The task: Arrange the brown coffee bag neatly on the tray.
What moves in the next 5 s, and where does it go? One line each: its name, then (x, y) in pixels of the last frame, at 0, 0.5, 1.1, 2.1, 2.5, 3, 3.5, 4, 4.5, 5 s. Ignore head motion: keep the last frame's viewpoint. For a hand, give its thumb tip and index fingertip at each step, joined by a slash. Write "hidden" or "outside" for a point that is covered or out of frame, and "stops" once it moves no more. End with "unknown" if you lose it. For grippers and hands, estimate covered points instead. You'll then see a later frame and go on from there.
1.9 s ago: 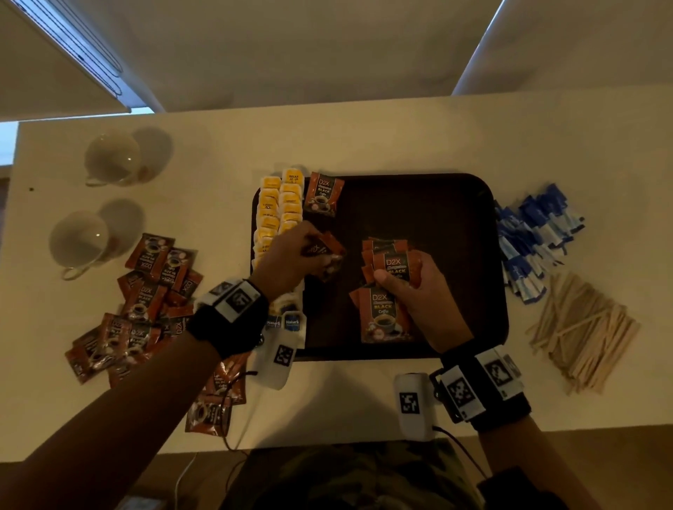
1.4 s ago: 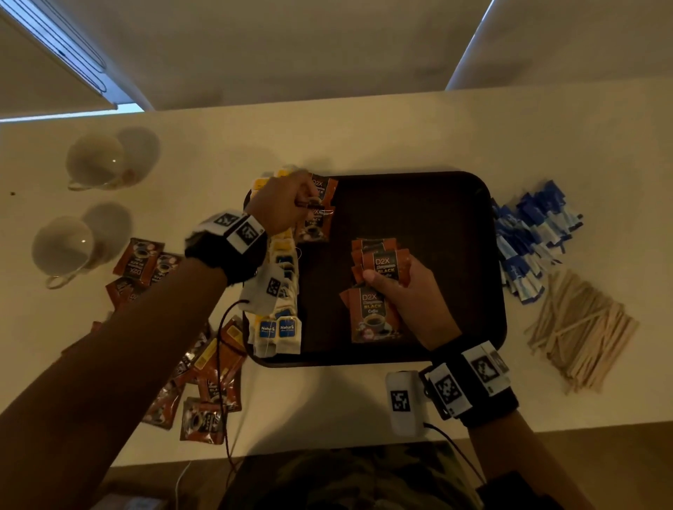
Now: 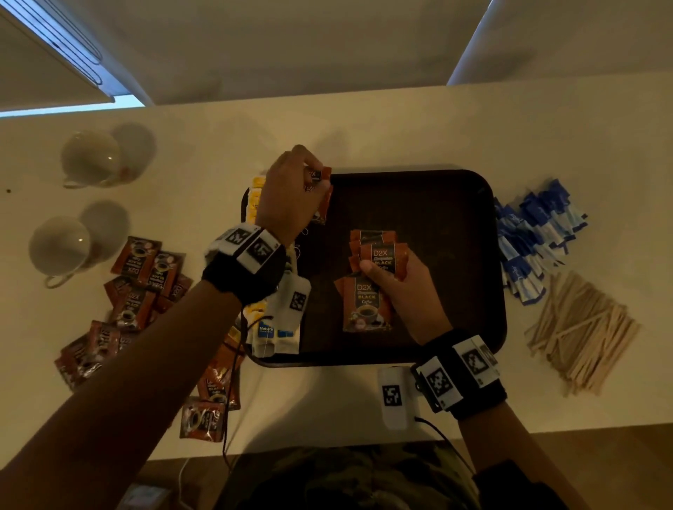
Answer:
stack of brown coffee bags: (372, 276) (374, 261) (385, 264) (383, 271) (382, 272) (381, 255) (392, 263) (396, 269) (387, 266) (375, 274)
brown coffee bag: hidden (353, 310) (307, 251) (321, 218) (321, 215) (313, 218) (313, 218) hidden hidden hidden
brown coffee bag: hidden hidden hidden hidden hidden (360, 295) (313, 252) (314, 233) (317, 225) (317, 225)
left hand: (326, 178)/(317, 165) (352, 290)/(339, 279) (295, 237)/(294, 224) (325, 200)/(330, 177) (335, 212)/(334, 182) (352, 277)/(346, 272) (302, 238)/(297, 236) (306, 216)/(300, 208) (345, 220)/(339, 217) (350, 243)/(351, 241)
right hand: (363, 262)/(373, 248) (359, 256)/(375, 243) (377, 254)/(387, 246) (376, 259)/(385, 249) (373, 261)/(384, 251) (366, 254)/(380, 242) (380, 260)/(392, 246) (384, 267)/(396, 253) (378, 261)/(385, 247) (364, 269)/(368, 254)

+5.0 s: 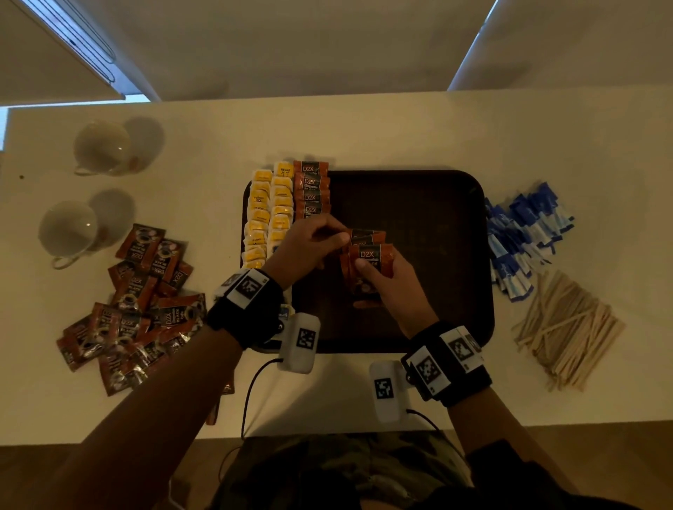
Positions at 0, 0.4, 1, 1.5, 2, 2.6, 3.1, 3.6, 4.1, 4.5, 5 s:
stack of brown coffee bags: (368, 263) (374, 255) (382, 260) (378, 261) (366, 270) (373, 271) (372, 271) (369, 269) (369, 274) (375, 277) (370, 277)
brown coffee bag: (350, 256) (340, 255) (311, 239) (317, 232) (311, 222) hidden hidden hidden hidden hidden hidden
brown coffee bag: hidden hidden hidden hidden (344, 260) (310, 254) (313, 244) (320, 245) (311, 228) hidden hidden
brown coffee bag: hidden hidden hidden hidden hidden hidden hidden hidden (356, 250) (319, 258) (312, 255)
left hand: (345, 232)/(347, 232) (332, 240)/(328, 236) (305, 221)/(305, 215) (319, 211)/(313, 203) (336, 247)/(339, 249) (299, 237)/(298, 233) (300, 230)/(291, 229) (320, 265)/(326, 231) (342, 246)/(345, 247) (303, 238)/(305, 239) (305, 235)/(302, 225)
right hand: (358, 257)/(363, 243) (369, 255)/(371, 243) (377, 255)/(380, 246) (372, 256)/(373, 248) (358, 267)/(362, 257) (367, 269)/(369, 261) (366, 268)/(370, 259) (363, 266)/(367, 256) (358, 269)/(361, 258) (368, 267)/(371, 260) (368, 273)/(367, 265)

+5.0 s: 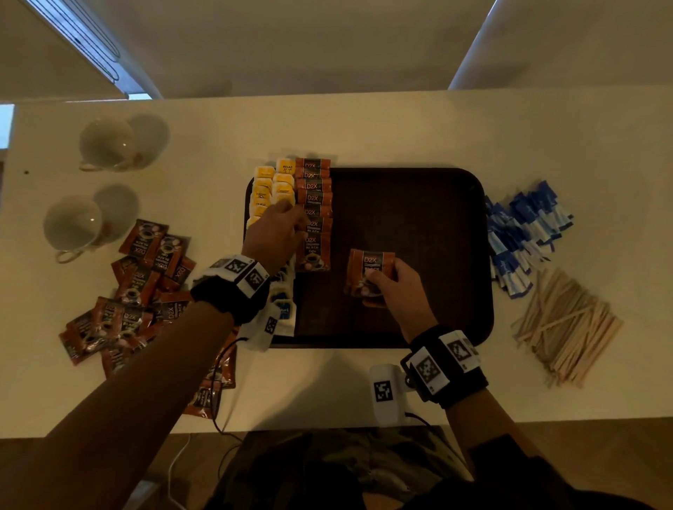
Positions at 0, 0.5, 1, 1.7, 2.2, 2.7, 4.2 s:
brown coffee bag: hidden hidden (346, 271) (313, 259) (320, 261) hidden hidden
brown coffee bag: hidden hidden hidden (372, 274) (357, 279) (328, 288) (308, 270)
left hand: (307, 231)/(304, 221) (313, 261)/(318, 234) (341, 256)/(346, 254) (304, 243)/(301, 229) (318, 269)/(325, 236) (323, 265)/(326, 258) (237, 276)/(234, 276)
right hand: (369, 268)/(368, 261) (368, 266)/(367, 258) (360, 271)/(364, 259) (373, 271)/(369, 267) (360, 280)/(367, 272) (331, 287)/(340, 276) (310, 223)/(329, 213)

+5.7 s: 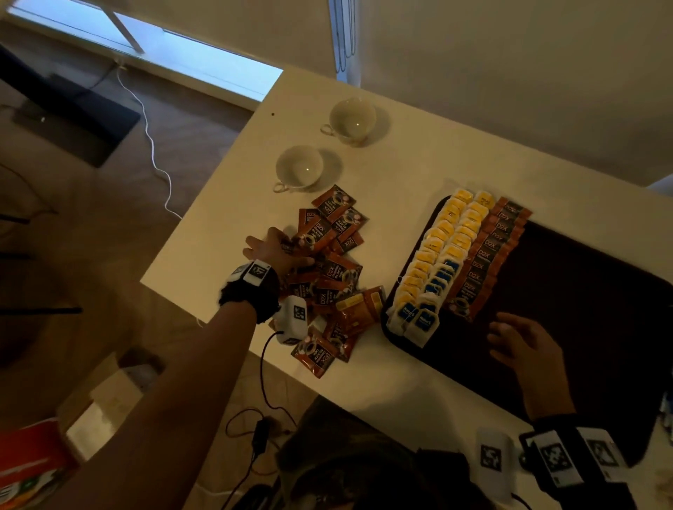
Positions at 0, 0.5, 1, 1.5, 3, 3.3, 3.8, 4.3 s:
handful of brown coffee bags: (289, 258) (293, 244) (424, 260) (565, 309) (578, 335) (574, 338) (561, 334) (551, 333)
brown coffee bag: hidden hidden hidden hidden (582, 329) (577, 331) (564, 325) (553, 325)
left hand: (313, 259)/(281, 240) (292, 241)/(288, 229) (429, 267)/(428, 245) (577, 272)/(572, 263) (481, 294)/(482, 289) (472, 292)/(471, 286) (475, 303)/(479, 275) (470, 318)/(481, 289)
right hand: (505, 324)/(498, 312) (496, 315)/(492, 305) (460, 247)/(458, 229) (563, 311)/(570, 290) (591, 339)/(603, 328) (586, 345)/(601, 333) (573, 340)/(588, 330) (565, 338)/(578, 328)

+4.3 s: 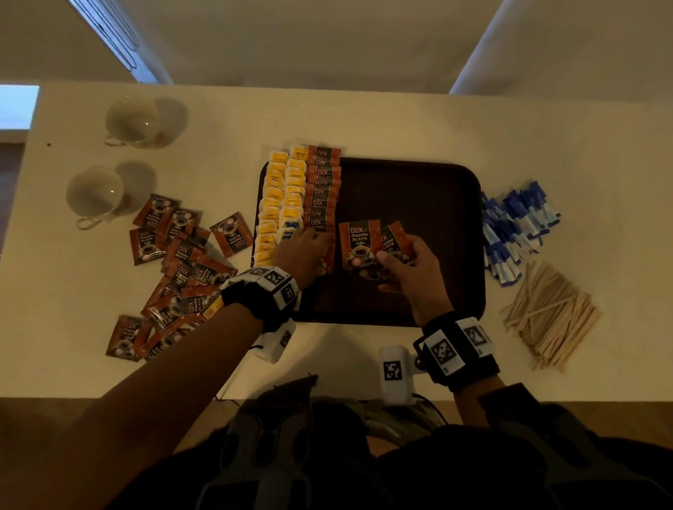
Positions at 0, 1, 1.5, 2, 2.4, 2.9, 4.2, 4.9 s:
handful of brown coffee bags: (373, 249) (383, 260) (385, 261) (380, 262) (377, 263) (377, 265) (371, 269) (365, 277)
brown coffee bag: (360, 244) (319, 267) (318, 265) (324, 261) (322, 263) (322, 263) (322, 263) hidden
left hand: (326, 265)/(326, 235) (316, 248)/(320, 244) (314, 244)/(318, 237) (322, 265)/(324, 246) (326, 280)/(327, 258) (331, 291)/(327, 274) (295, 295)/(292, 277) (334, 273)/(332, 279)
right hand: (381, 249)/(391, 235) (397, 254)/(393, 247) (400, 255)/(395, 247) (395, 257)/(391, 248) (391, 257)/(388, 249) (392, 259)/(388, 252) (384, 264)/(381, 256) (373, 275)/(373, 265)

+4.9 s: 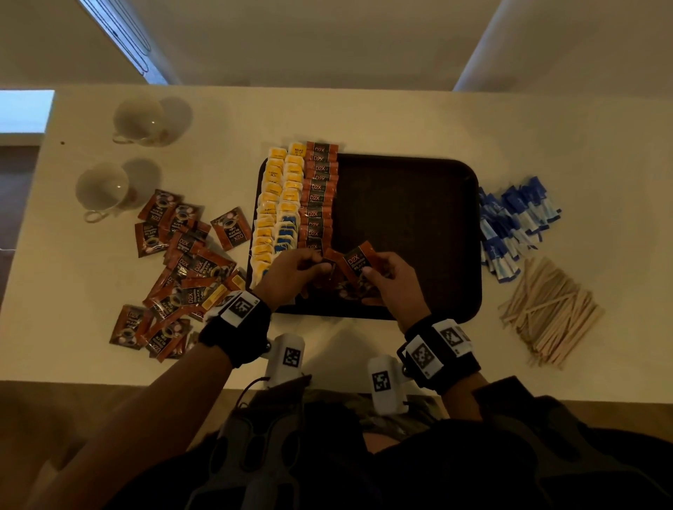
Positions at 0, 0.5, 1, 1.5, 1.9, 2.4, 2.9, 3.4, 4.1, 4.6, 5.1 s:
handful of brown coffee bags: (359, 269) (374, 267) (372, 265) (371, 267) (363, 265) hidden hidden hidden hidden hidden hidden
brown coffee bag: (334, 270) (319, 272) (326, 273) (322, 265) hidden hidden hidden hidden hidden hidden hidden
brown coffee bag: hidden hidden hidden hidden (350, 272) (314, 284) (318, 280) (320, 275) hidden hidden hidden
brown coffee bag: hidden hidden hidden hidden hidden (376, 263) (373, 267) (368, 272) (316, 293) (311, 280) (318, 277)
left hand: (328, 265)/(326, 271) (315, 258)/(326, 253) (325, 293)/(335, 260) (319, 276)/(330, 251) (348, 262)/(351, 259) (309, 278)/(312, 261) (317, 288)/(321, 260) (319, 283)/(325, 257) (311, 271)/(316, 266) (276, 281)/(275, 270) (310, 294)/(315, 277)
right hand: (366, 267)/(367, 258) (382, 263)/(385, 255) (381, 260)/(384, 253) (380, 261)/(383, 254) (373, 261)/(376, 253) (388, 258)/(385, 255) (385, 263)/(381, 262) (377, 271)/(375, 269) (324, 292)/(328, 287) (321, 277)/(325, 278) (327, 276)/(328, 269)

